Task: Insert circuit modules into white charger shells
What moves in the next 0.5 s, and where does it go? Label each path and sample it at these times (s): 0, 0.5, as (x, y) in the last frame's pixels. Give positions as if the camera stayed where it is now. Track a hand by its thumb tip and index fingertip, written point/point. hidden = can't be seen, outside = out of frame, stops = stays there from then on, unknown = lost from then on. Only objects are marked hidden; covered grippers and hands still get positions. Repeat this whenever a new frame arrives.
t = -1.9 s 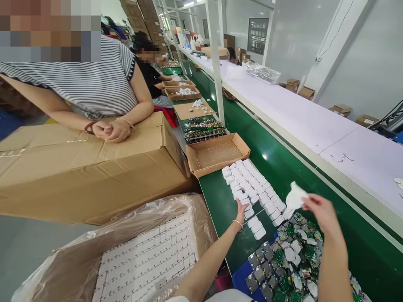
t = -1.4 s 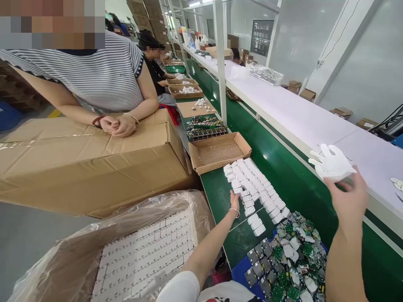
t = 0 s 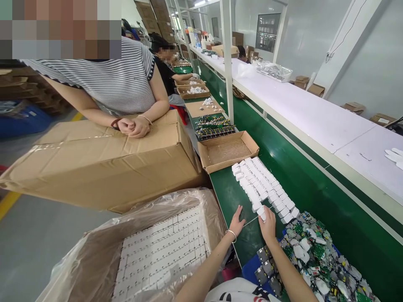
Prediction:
left hand: (244, 221)/(243, 206) (252, 225)/(249, 208)

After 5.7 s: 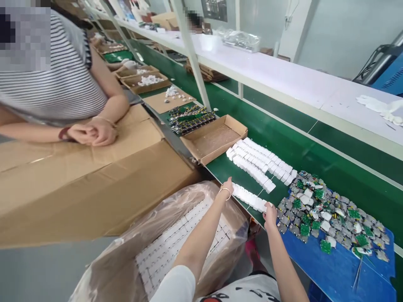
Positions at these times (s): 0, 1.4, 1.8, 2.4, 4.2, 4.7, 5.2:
white charger shell: hidden hidden hidden hidden (289, 203) (297, 250) outside
left hand: (237, 183)/(233, 179) (238, 220)/(239, 212) unknown

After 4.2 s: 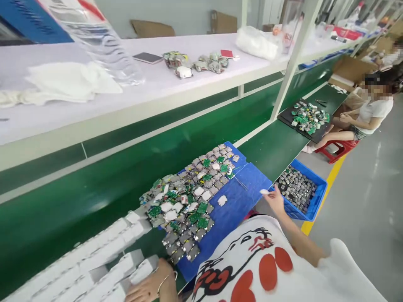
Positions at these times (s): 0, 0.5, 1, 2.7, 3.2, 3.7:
white charger shell: (145, 269) outside outside hidden hidden hidden

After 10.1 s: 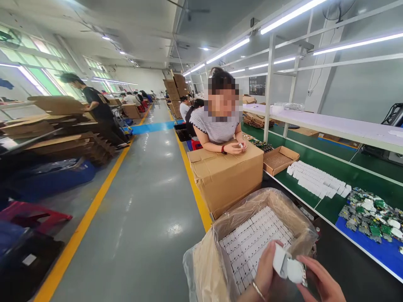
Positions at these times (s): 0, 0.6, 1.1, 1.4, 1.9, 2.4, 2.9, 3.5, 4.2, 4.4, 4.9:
white charger shell: (281, 262) (264, 225) (266, 225) (266, 224) (270, 231) (295, 230) (380, 241) outside outside (396, 195) (373, 189)
circuit module with white cap: (296, 271) (273, 237) (274, 232) (275, 232) (279, 239) (307, 242) outside outside outside outside (376, 189)
left hand: (274, 238)/(282, 244) (256, 208)/(266, 211) (260, 208)/(269, 212) (259, 208)/(269, 211) (262, 213)/(272, 218) (290, 211)/(297, 216) (371, 216)/(372, 223) outside outside (388, 181)/(384, 192) (384, 191)/(363, 187)
right hand: (297, 274)/(295, 254) (279, 248)/(278, 231) (279, 243)/(280, 227) (279, 242)/(281, 227) (284, 249)/(284, 234) (311, 254)/(319, 239) outside outside outside outside/(389, 191) (381, 189)/(371, 190)

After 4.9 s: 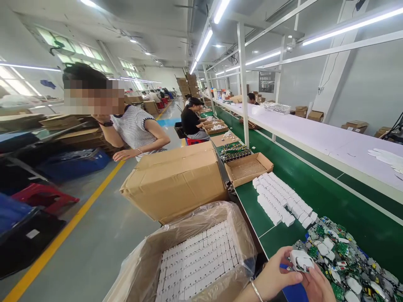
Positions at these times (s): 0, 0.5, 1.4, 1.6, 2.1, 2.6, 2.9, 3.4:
white charger shell: (300, 261) (320, 269) (337, 254) (342, 256) (362, 265) (372, 299) outside outside
circuit module with white cap: (303, 263) (322, 270) (337, 254) (343, 257) (362, 265) (373, 299) outside outside
left hand: (301, 278)/(294, 248) (326, 285)/(313, 255) (338, 256)/(329, 249) (343, 254)/(337, 254) (358, 261)/(355, 261) outside/(374, 300) outside outside
right hand: (310, 266)/(303, 259) (326, 274)/(321, 258) (344, 257)/(334, 249) (359, 256)/(344, 246) outside/(402, 290) outside outside outside

